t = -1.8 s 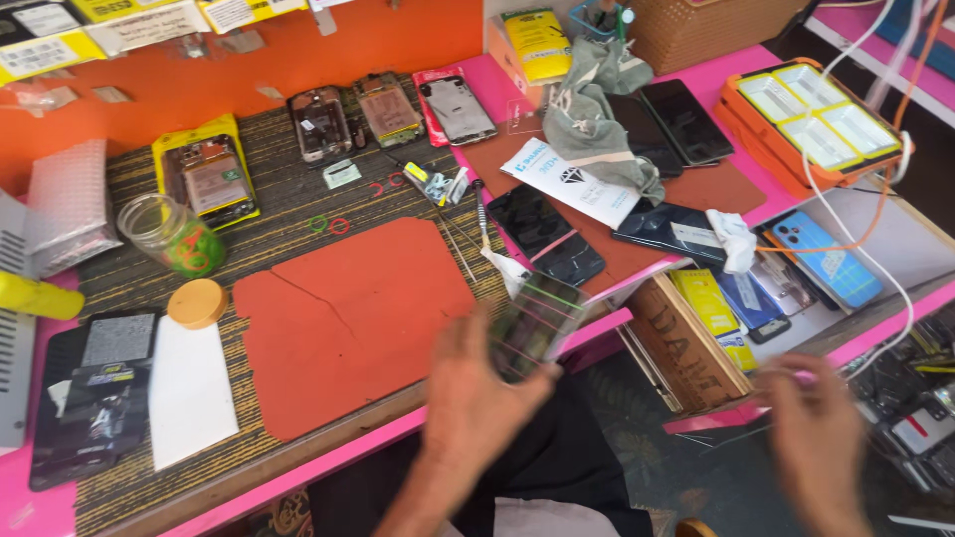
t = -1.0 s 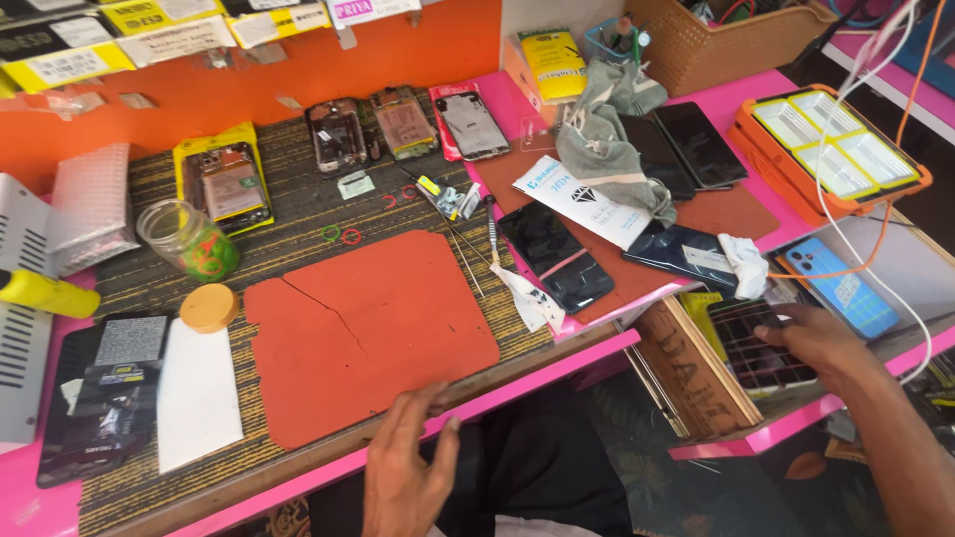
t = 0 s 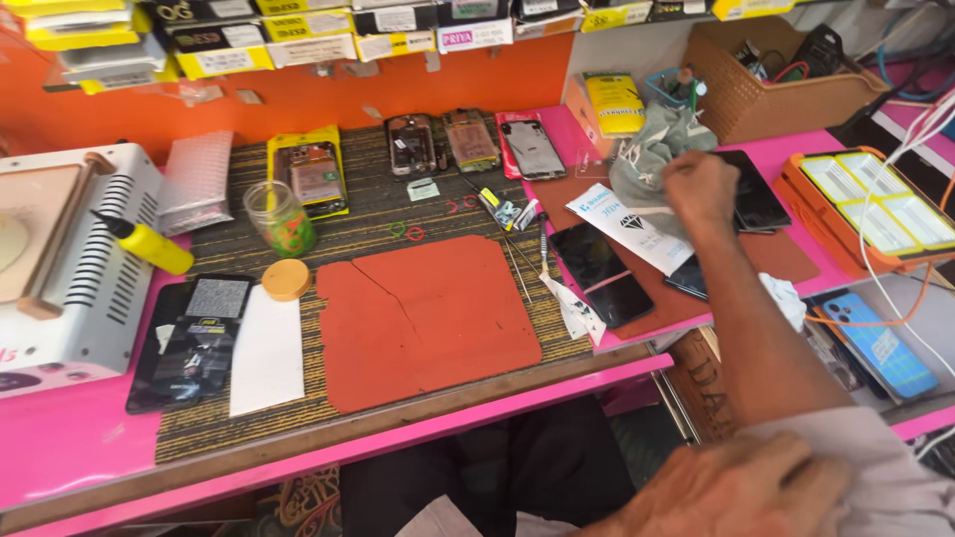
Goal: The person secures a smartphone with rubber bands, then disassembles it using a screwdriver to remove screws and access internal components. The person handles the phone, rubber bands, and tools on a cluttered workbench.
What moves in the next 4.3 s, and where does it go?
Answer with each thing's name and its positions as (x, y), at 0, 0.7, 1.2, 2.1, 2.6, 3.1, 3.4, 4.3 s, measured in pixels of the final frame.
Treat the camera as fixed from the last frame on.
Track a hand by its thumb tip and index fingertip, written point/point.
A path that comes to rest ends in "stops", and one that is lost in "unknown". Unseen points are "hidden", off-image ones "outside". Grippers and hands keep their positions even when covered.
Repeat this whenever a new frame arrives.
black smartphone bound with a rubber band: (601, 276) (601, 276) (601, 276) (589, 275) (599, 265) (538, 146) (547, 151) (547, 151)
left hand: (824, 516)/(811, 488) (767, 492)/(748, 371) (848, 523)/(875, 489) (612, 525)/(631, 470) (392, 295)/(390, 288) (390, 292)/(385, 289) (390, 291)/(383, 288) (359, 187)/(361, 186)
right hand: (671, 165)/(673, 161) (738, 120)/(730, 119) (678, 150)/(686, 149) (579, 258)/(590, 232) (588, 288)/(605, 233) (528, 156)/(546, 129) (475, 146)/(496, 133) (420, 132)/(439, 131)

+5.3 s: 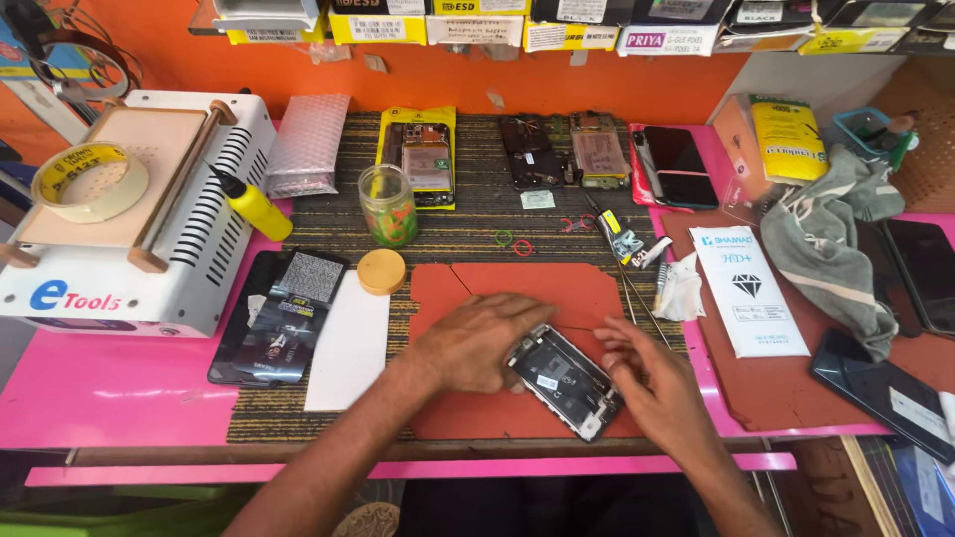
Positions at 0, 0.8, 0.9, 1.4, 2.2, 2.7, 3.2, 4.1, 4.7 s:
opened smartphone with exposed battery: (564, 382) (568, 384) (565, 382) (567, 384) (577, 384) (580, 382) (585, 385) (545, 349) (545, 353)
left hand: (520, 389)/(552, 306) (540, 405)/(533, 341) (534, 396)/(532, 339) (492, 368)/(515, 344) (541, 368)/(571, 348) (582, 376)/(605, 351) (597, 422)/(584, 346) (543, 275)/(551, 294) (550, 281)/(553, 297)
right hand: (615, 357)/(611, 319) (629, 347)/(625, 331) (627, 346)/(622, 335) (632, 354)/(622, 341) (634, 351)/(626, 340) (650, 344)/(639, 331) (646, 343)/(639, 330) (586, 286)/(568, 273) (568, 292)/(566, 285)

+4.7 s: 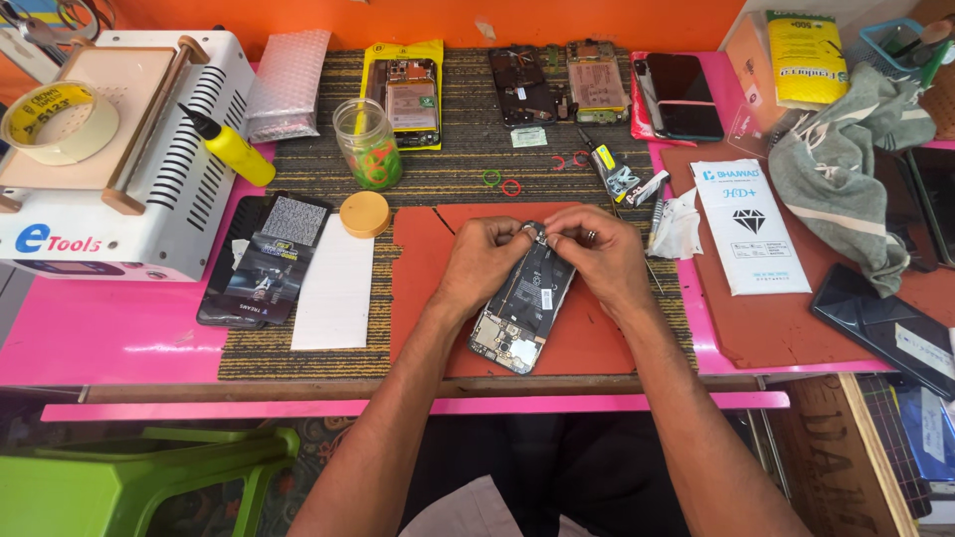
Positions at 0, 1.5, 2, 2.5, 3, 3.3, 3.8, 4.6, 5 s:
left hand: (531, 229)/(536, 246) (535, 239)/(535, 251) stops

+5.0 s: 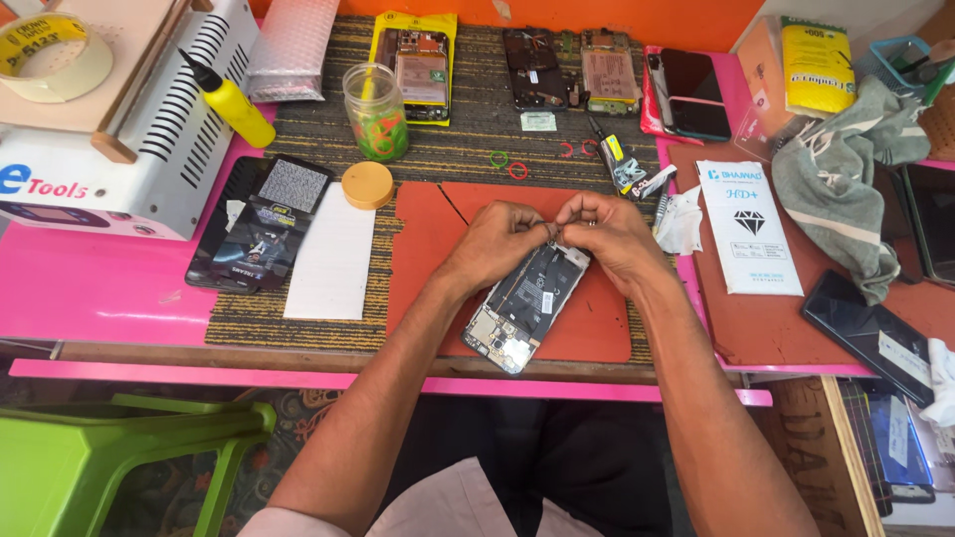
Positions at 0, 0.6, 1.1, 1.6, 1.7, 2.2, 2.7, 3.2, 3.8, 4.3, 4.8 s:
opened smartphone with exposed battery: (527, 301) (527, 300) (531, 298) (510, 289) (510, 289) (501, 287) stops
left hand: (547, 228)/(542, 244) (546, 239)/(540, 241) (573, 275)/(525, 221) (495, 321)/(521, 246) (488, 306)/(509, 228) (462, 240)/(466, 237) (465, 243)/(469, 242) (475, 245)/(476, 242) (472, 245)/(476, 245) (476, 248)/(477, 244) (483, 247)/(477, 248)
right hand: (565, 239)/(560, 222) (561, 238)/(558, 225) (576, 235)/(576, 219) (597, 216)/(601, 211) stops

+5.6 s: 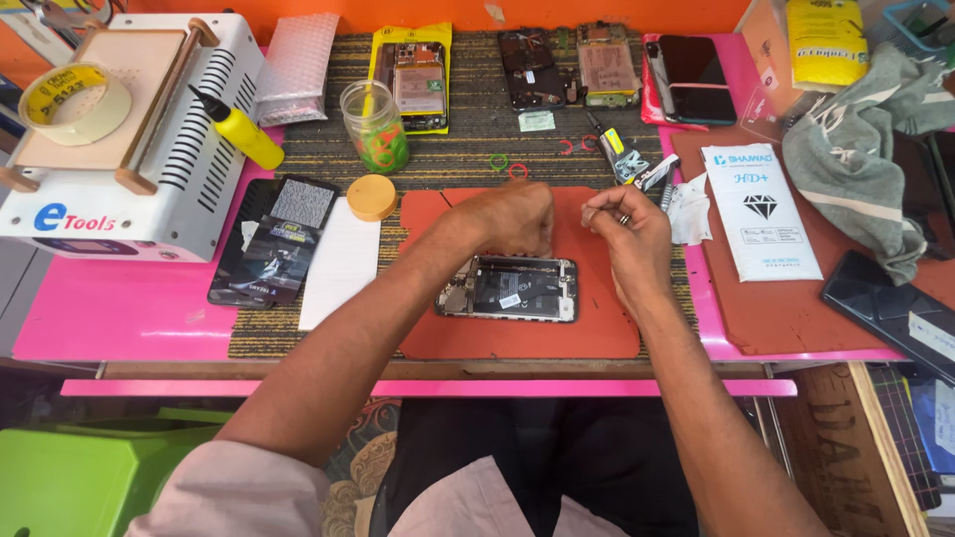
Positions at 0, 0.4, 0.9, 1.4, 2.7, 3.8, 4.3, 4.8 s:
left hand: (539, 253)/(540, 248) (557, 253)/(555, 250) (562, 259)/(552, 250) (551, 267)/(549, 260) (562, 265)/(556, 255) (519, 291)/(523, 282) (525, 279)/(535, 251) (537, 290)/(561, 272)

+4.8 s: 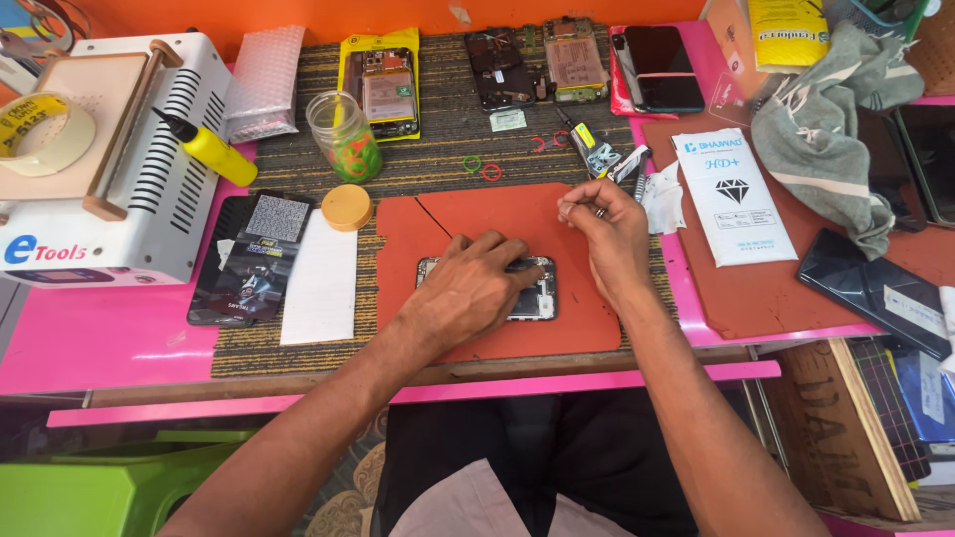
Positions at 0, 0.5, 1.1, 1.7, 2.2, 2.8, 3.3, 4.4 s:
opened smartphone with exposed battery: (492, 289) (493, 289) (493, 289) (506, 272) stops
left hand: (513, 290)/(535, 272) (507, 295)/(537, 271) (472, 326)/(467, 218) (485, 311)/(458, 222) (476, 302)/(452, 223) (477, 321)/(479, 305) (479, 318)/(478, 299) (482, 316)/(478, 295)
right hand: (565, 206)/(567, 199) (565, 208)/(568, 201) (568, 209)/(568, 201) (485, 282)/(474, 260) (499, 278)/(483, 261) (498, 277)/(484, 259) (490, 286)/(485, 260) (498, 282)/(499, 245)

